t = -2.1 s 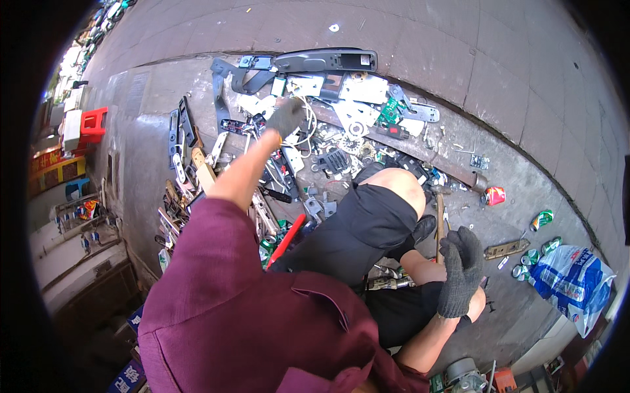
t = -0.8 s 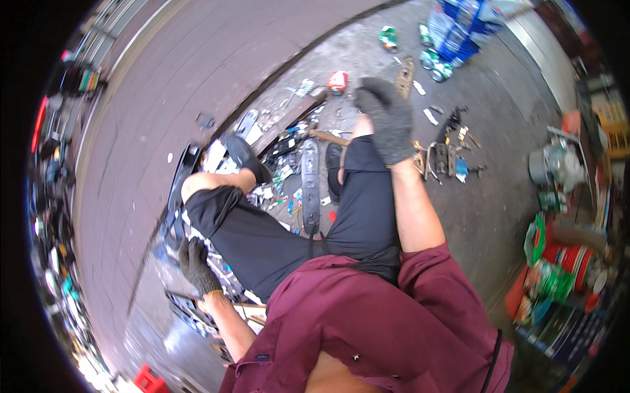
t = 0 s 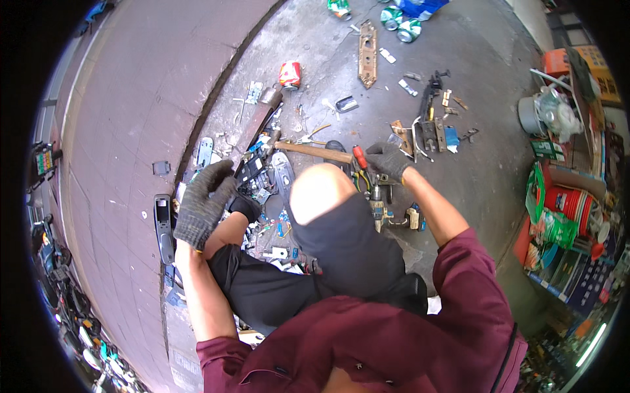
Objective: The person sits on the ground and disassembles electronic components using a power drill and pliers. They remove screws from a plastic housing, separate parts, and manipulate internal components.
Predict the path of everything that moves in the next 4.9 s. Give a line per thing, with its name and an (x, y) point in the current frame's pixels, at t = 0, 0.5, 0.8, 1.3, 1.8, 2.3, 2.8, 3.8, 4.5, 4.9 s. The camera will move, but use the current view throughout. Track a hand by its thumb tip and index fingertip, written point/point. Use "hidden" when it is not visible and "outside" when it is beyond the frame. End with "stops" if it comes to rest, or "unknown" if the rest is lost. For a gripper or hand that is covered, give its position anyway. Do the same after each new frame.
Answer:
ornate brass door lock plate: (367, 54) (367, 54) (346, 53) (163, 143) (166, 156) (201, 153) (213, 168) hidden (155, 179) (177, 138)
green and yellow long-nose pliers: (362, 179) hidden hidden hidden hidden hidden hidden hidden (360, 178) (379, 163)
thin metal spindle rod: hidden hidden (347, 25) (120, 108) (122, 126) (164, 113) (158, 128) hidden hidden hidden
left hand: (229, 184)/(227, 166) (234, 182)/(225, 163) (228, 178)/(222, 158) (107, 146)/(139, 97) (94, 156)/(132, 99) (137, 116)/(182, 92) (138, 124)/(201, 90) unknown
right hand: (366, 154)/(369, 153) (359, 75)/(378, 71) (342, 73)/(347, 72) (227, 200)/(202, 122) (177, 90)/(182, 56) (165, 110)/(150, 97) (166, 111)/(154, 99) (313, 136)/(311, 130) (354, 193)/(360, 190) (375, 167)/(379, 157)

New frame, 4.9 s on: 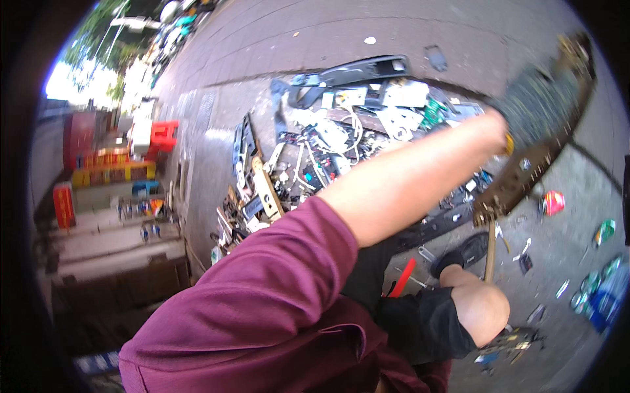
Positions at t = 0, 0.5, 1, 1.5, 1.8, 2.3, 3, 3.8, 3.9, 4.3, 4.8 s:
ornate brass door lock plate: (546, 147) (560, 167) (546, 128) (524, 124) (524, 129) (528, 134) (531, 87) (533, 91) (534, 93) (533, 91) (531, 88)
green and yellow long-nose pliers: (480, 313) (509, 356) (598, 222) (559, 191) (553, 203) (549, 208) (540, 175) (541, 178) (542, 174) (545, 171) (545, 183)
thin metal spindle rod: hidden hidden hidden (509, 53) (511, 59) (511, 82) (481, 51) (477, 52) (479, 54) (478, 54) (475, 48)
left hand: (566, 86)/(565, 98) (586, 89)/(582, 104) (557, 77)/(567, 56) (542, 68)/(552, 68) (547, 90)/(563, 82) (560, 111)/(555, 100) (528, 45)/(539, 59) (522, 51)/(537, 60) (526, 65)/(539, 62) (524, 74)/(537, 57) (523, 40)/(539, 54)
right hand: (467, 292)/(475, 292) (499, 360)/(509, 346) (612, 268)/(602, 222) (548, 230)/(545, 226) (549, 229)/(538, 241) (549, 219)/(534, 226) (560, 182)/(539, 212) (566, 189)/(534, 219) (569, 186)/(539, 216) (572, 186)/(549, 203) (572, 199)/(538, 240)

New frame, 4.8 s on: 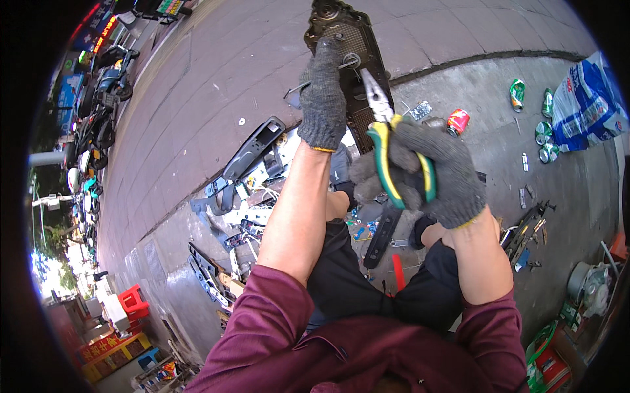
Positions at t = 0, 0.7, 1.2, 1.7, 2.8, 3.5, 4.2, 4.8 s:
ornate brass door lock plate: (356, 77) (366, 90) (377, 83) (382, 85) (378, 128) (421, 130) (391, 117) (402, 132)
green and yellow long-nose pliers: (388, 133) (391, 125) (387, 124) (414, 103) (416, 134) (457, 103) (447, 95) (454, 106)
thin metal spindle rod: (303, 85) (312, 86) (327, 88) (346, 94) (347, 82) (334, 75) hidden hidden
left hand: (327, 51)/(348, 46) (337, 53)/(353, 52) (365, 52)/(370, 55) (385, 57)/(386, 55) (308, 54)/(358, 55) (364, 84)/(343, 82) (398, 87)/(383, 69) (405, 97)/(401, 72)
right hand: (414, 121)/(418, 165) (415, 114)/(403, 141) (386, 136)/(380, 147) (430, 103)/(426, 125) (403, 151)/(400, 145) (437, 129)/(448, 123) (419, 116)/(428, 112) (429, 125)/(429, 119)

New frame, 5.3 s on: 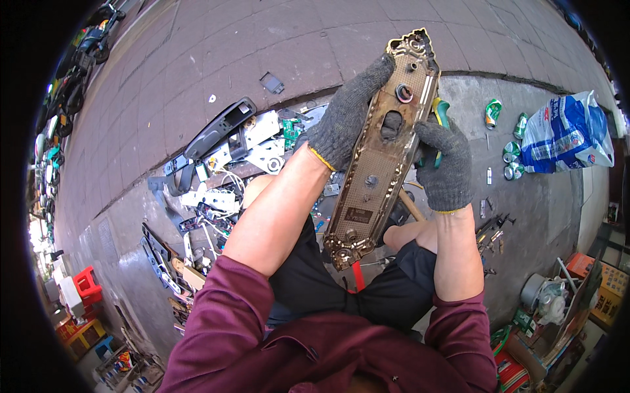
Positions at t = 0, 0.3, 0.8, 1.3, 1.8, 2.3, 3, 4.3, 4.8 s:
ornate brass door lock plate: (386, 147) (372, 151) (391, 139) (387, 144) (412, 143) (431, 144) (382, 138) (366, 128) (370, 128)
green and yellow long-nose pliers: (441, 115) (440, 111) (426, 115) (433, 109) (431, 114) (424, 118) (436, 108) (417, 118) (410, 124)
left hand: (388, 64)/(408, 74) (372, 55)/(393, 62) (389, 88)/(390, 75) (384, 99)/(391, 92) (404, 88)/(399, 74) (420, 101)/(400, 78) (376, 90)/(386, 85) (345, 68)/(366, 72) (355, 77)/(369, 66)
right hand: (426, 126)/(418, 121) (422, 123)/(416, 120) (409, 129)/(402, 111) (406, 133)/(405, 121) (426, 126)/(410, 116) (425, 124)/(406, 112) (400, 123)/(413, 124) (400, 145)/(404, 135) (385, 142)/(389, 132)

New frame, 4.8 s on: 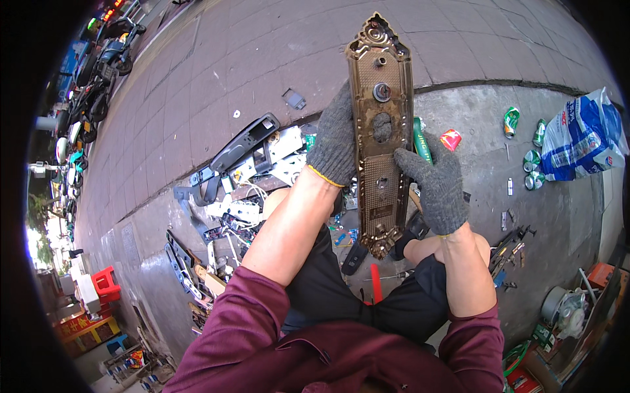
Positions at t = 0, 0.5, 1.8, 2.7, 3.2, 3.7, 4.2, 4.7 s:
ornate brass door lock plate: (382, 142) (393, 143) (382, 149) (402, 135) (403, 139) (399, 142) (390, 145) (396, 142)
green and yellow long-nose pliers: (420, 138) (430, 124) (480, 160) hidden hidden hidden hidden hidden
left hand: (365, 94)/(379, 82) (361, 75)/(392, 81) (357, 77)/(399, 85) (361, 66)/(400, 71) (359, 63)/(383, 63) (357, 64)/(379, 64) (341, 61)/(371, 62) (379, 95)/(382, 84)
right hand: (396, 156)/(401, 146) (411, 152)/(417, 143) (474, 165)/(488, 167) (418, 170)/(408, 164) (420, 165)/(408, 166) (415, 165)/(404, 167) (408, 187)/(399, 172) (413, 186)/(406, 167)

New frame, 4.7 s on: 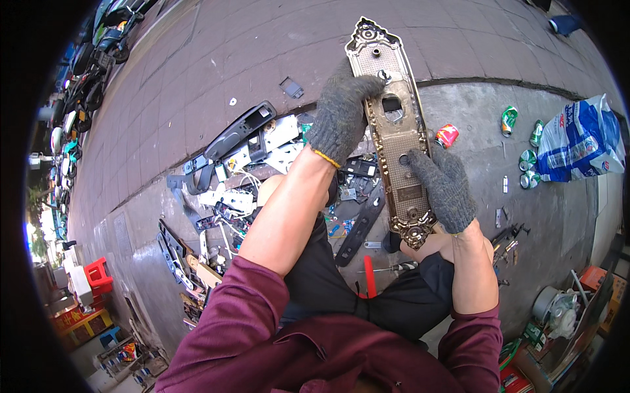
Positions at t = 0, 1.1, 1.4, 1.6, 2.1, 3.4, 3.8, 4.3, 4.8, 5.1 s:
ornate brass door lock plate: (397, 131) (389, 132) (351, 112) (329, 101) (335, 114) (408, 129) (390, 124) (386, 118) stops
thin orange-handled pliers: (423, 190) (423, 190) (423, 190) (423, 190) (423, 190) (430, 109) (415, 103) (407, 111) (400, 118) (433, 133)
left hand: (382, 83)/(385, 72) (358, 42)/(385, 53) (329, 36)/(351, 38) (328, 32)/(340, 24) (348, 35)/(342, 32) (425, 83)/(422, 89) (408, 72)/(406, 78) (409, 71)/(401, 88) (388, 70)/(385, 82) (354, 40)/(385, 55)
right hand: (413, 176)/(406, 156) (414, 170)/(403, 149) (537, 161)/(524, 151) (440, 237)/(442, 238) (444, 205)/(441, 205) (442, 130)/(454, 125) (406, 136)/(428, 96) (421, 135)/(418, 107) (397, 150)/(423, 109) (416, 144)/(440, 106)

